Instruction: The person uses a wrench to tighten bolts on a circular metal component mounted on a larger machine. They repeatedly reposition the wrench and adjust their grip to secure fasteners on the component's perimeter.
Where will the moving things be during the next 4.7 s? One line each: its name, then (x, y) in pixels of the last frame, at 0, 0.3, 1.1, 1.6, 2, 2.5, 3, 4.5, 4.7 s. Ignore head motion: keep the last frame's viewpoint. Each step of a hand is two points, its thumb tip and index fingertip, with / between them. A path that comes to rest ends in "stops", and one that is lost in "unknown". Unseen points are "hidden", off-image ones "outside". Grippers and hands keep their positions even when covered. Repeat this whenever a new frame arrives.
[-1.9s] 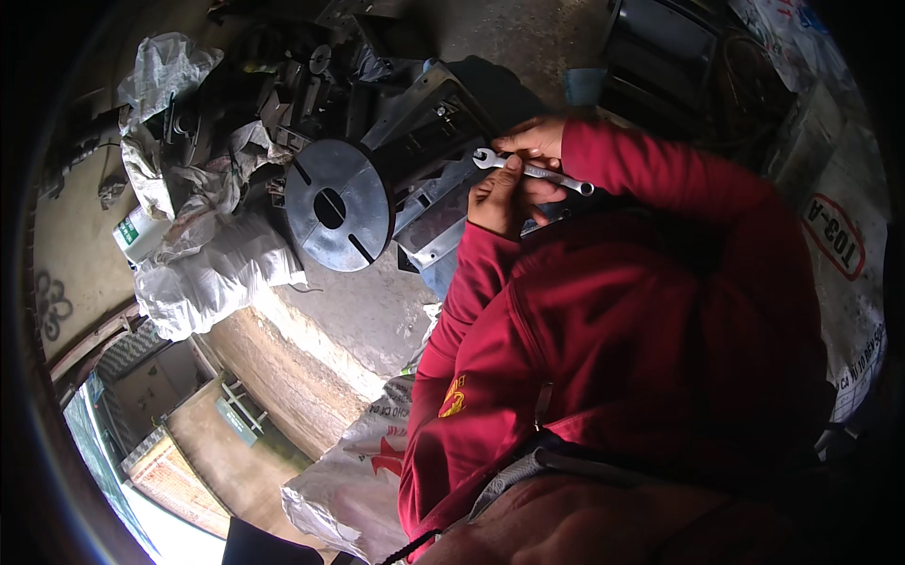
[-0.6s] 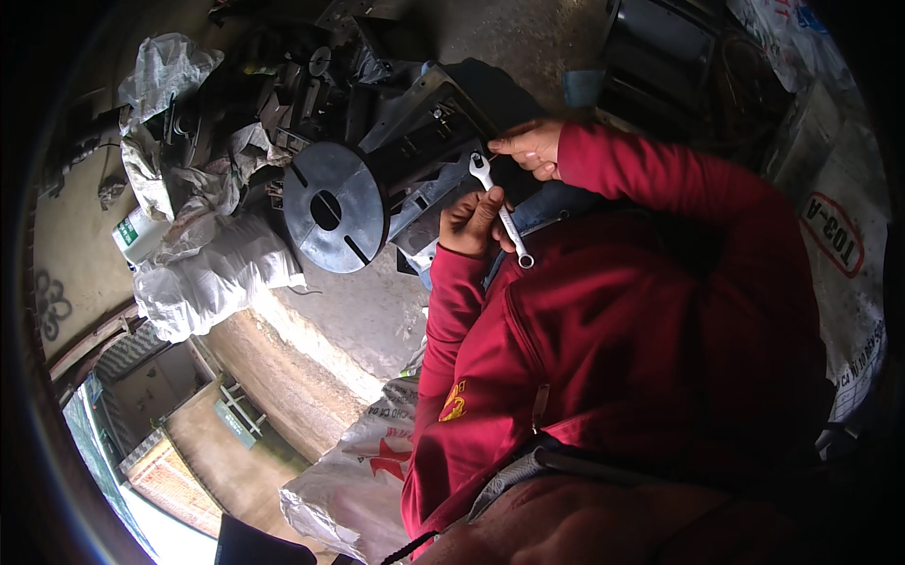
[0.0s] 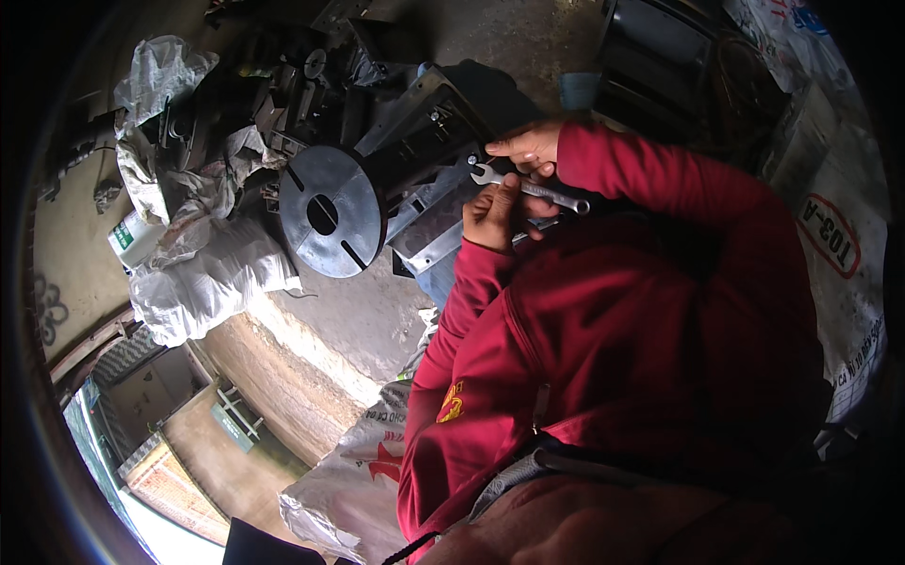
silver combination wrench: (530, 188) (533, 184) (494, 218) (524, 174) (496, 215) (486, 208) (471, 244) hidden hidden
small silver nut: hidden hidden hidden hidden hidden hidden (530, 202) (412, 278) hidden
left hand: (507, 176)/(536, 195) (507, 173)/(536, 187) (484, 193)/(495, 213) (495, 164)/(519, 181) (486, 191)/(499, 210) (479, 176)/(495, 196) (480, 238)/(473, 228) (384, 303)/(392, 284) (398, 289)/(399, 271)
right hand: (483, 144)/(511, 156) (482, 145)/(515, 159) (487, 143)/(502, 154) (485, 142)/(510, 162) (486, 144)/(500, 153) (485, 143)/(501, 150) (499, 165)/(478, 200) (389, 279)/(387, 287) (399, 298)/(392, 281)

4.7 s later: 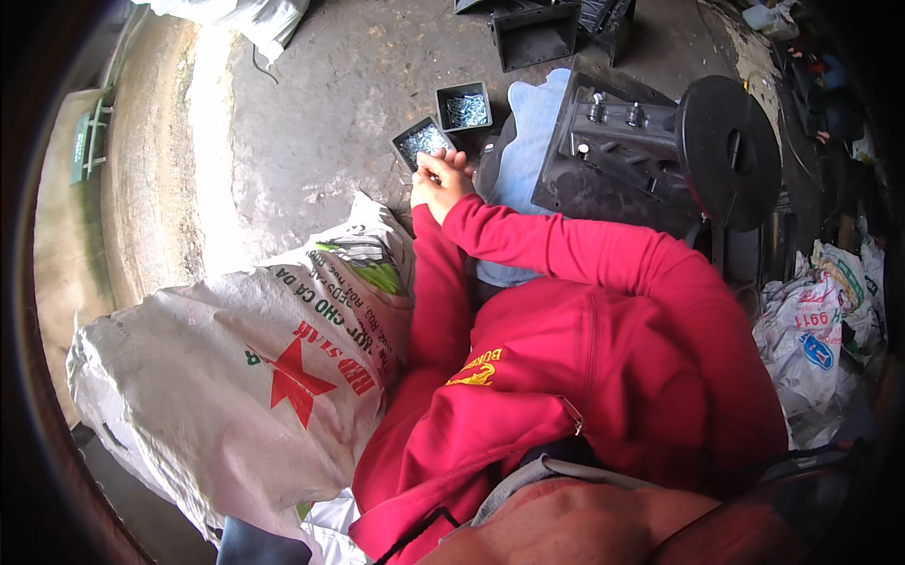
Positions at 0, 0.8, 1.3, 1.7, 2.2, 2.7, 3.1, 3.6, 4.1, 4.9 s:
silver combination wrench: hidden hidden hidden hidden (597, 212) (565, 234) (569, 236) (562, 219) (584, 208) (622, 188)
small silver nut: hidden hidden hidden hidden (663, 210) (657, 182) (661, 175) (657, 174) (653, 178) hidden
left hand: (421, 166)/(440, 153) (467, 119)/(466, 120) (465, 121)/(460, 124) (486, 113)/(486, 105) (617, 218)/(622, 211) (569, 240)/(580, 235) (572, 246)/(583, 237) (560, 235)/(571, 205) (606, 199)/(650, 177) (600, 200)/(635, 173)
right hand: (412, 174)/(421, 153) (637, 245)/(615, 243) (639, 248)/(620, 247) (634, 237)/(635, 208) (659, 222)/(666, 207) (659, 191)/(665, 180) (664, 186)/(670, 174) (657, 184)/(663, 176) (658, 186)/(664, 181) (647, 180)/(653, 173)

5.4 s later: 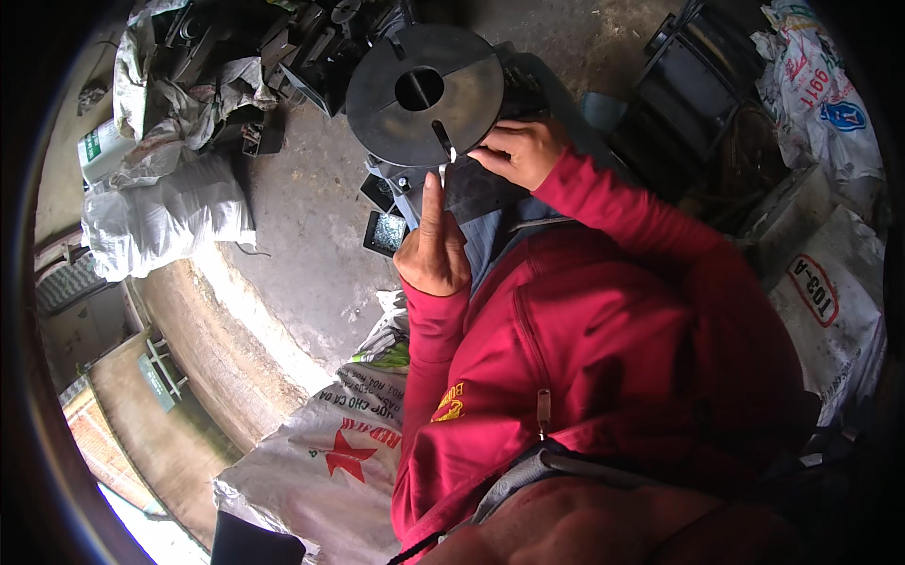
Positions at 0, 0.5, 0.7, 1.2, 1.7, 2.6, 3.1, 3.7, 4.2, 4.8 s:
silver combination wrench: (441, 184) (446, 177) (444, 178) (438, 181) (438, 181) (438, 182) (436, 178) (432, 189) stops

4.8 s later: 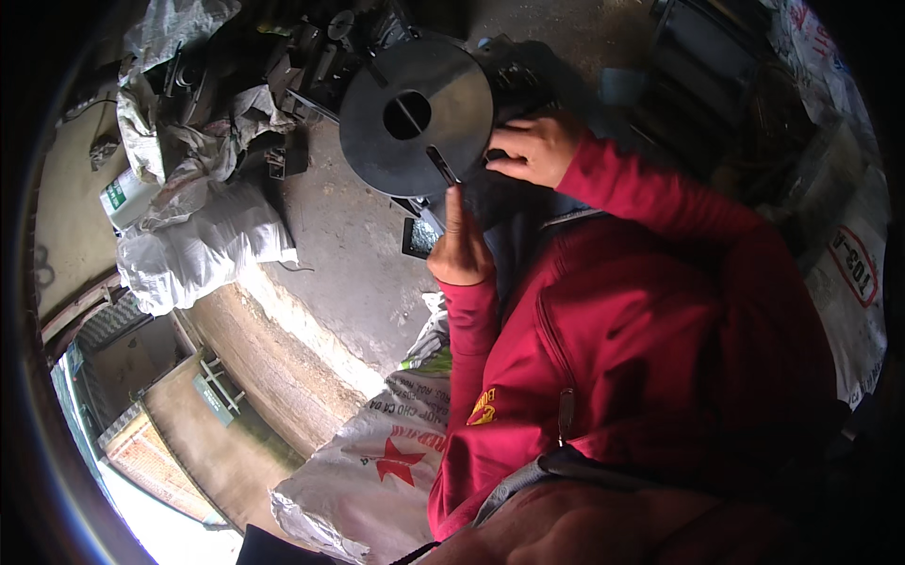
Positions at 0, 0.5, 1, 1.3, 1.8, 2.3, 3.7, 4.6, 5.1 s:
silver combination wrench: (450, 200) (450, 198) (460, 180) (455, 184) (463, 187) (465, 184) (450, 201) (466, 188) (449, 182)

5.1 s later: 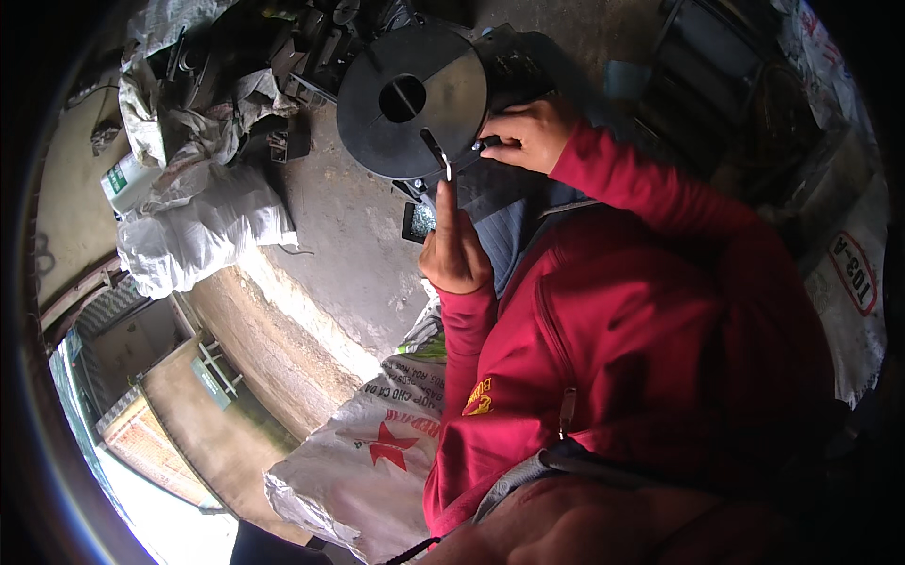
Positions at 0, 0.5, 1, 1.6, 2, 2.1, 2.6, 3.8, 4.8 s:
silver combination wrench: (448, 177) (450, 187) (451, 172) (433, 216) (443, 226) (448, 221) (460, 168) (463, 177) (470, 163)
second silver wrench: (568, 206) (568, 206) (568, 206) (576, 207) (560, 201) (533, 175) (494, 144) stops
small silver nut: (478, 144) (475, 147) (473, 146) (450, 165) stops
left hand: (464, 213)/(441, 187) (462, 218)/(441, 188) (461, 210)/(442, 181) (439, 233)/(409, 205) (448, 241)/(430, 219) (454, 238)/(444, 218) (463, 208)/(448, 176) (463, 212)/(447, 189) (473, 208)/(458, 176)
right hand: (488, 157)/(479, 141) (483, 149)/(477, 135) (482, 148)/(477, 135) (585, 205)/(580, 199) (581, 192)/(575, 194) (562, 164)/(552, 168) (505, 134)/(523, 138) (501, 133)/(529, 138) (506, 131)/(535, 134)

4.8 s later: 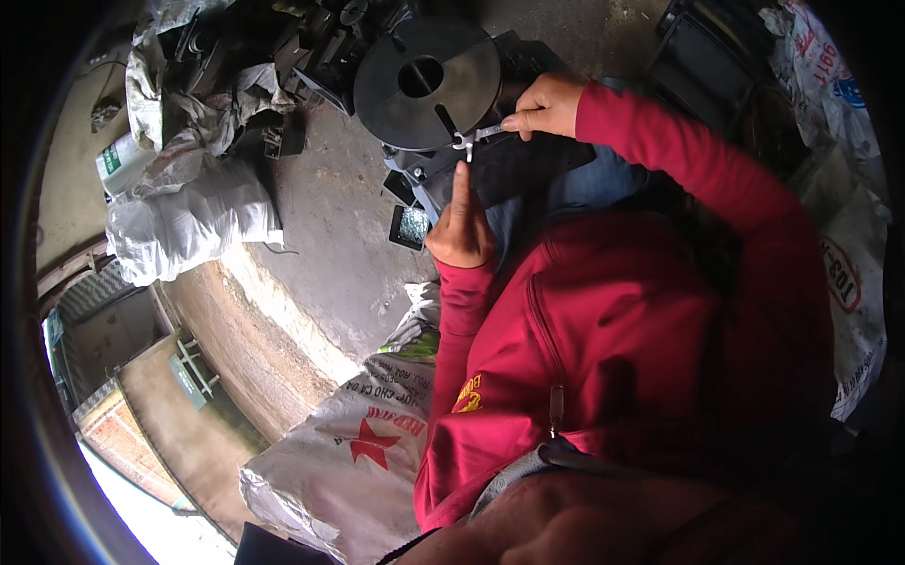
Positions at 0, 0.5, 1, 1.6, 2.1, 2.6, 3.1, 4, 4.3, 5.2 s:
silver combination wrench: (468, 158) (471, 201) (466, 158) (463, 212) (467, 181) (456, 198) (464, 219) (462, 145) (450, 172) (473, 207)
left hand: (467, 203)/(456, 169) (465, 212)/(450, 181) (467, 201)/(453, 163) (463, 227)/(454, 198) (466, 206)/(452, 175) (458, 238)/(437, 212) (468, 205)/(456, 171) (460, 195)/(449, 160) (449, 218)/(433, 183) (465, 204)/(446, 172)

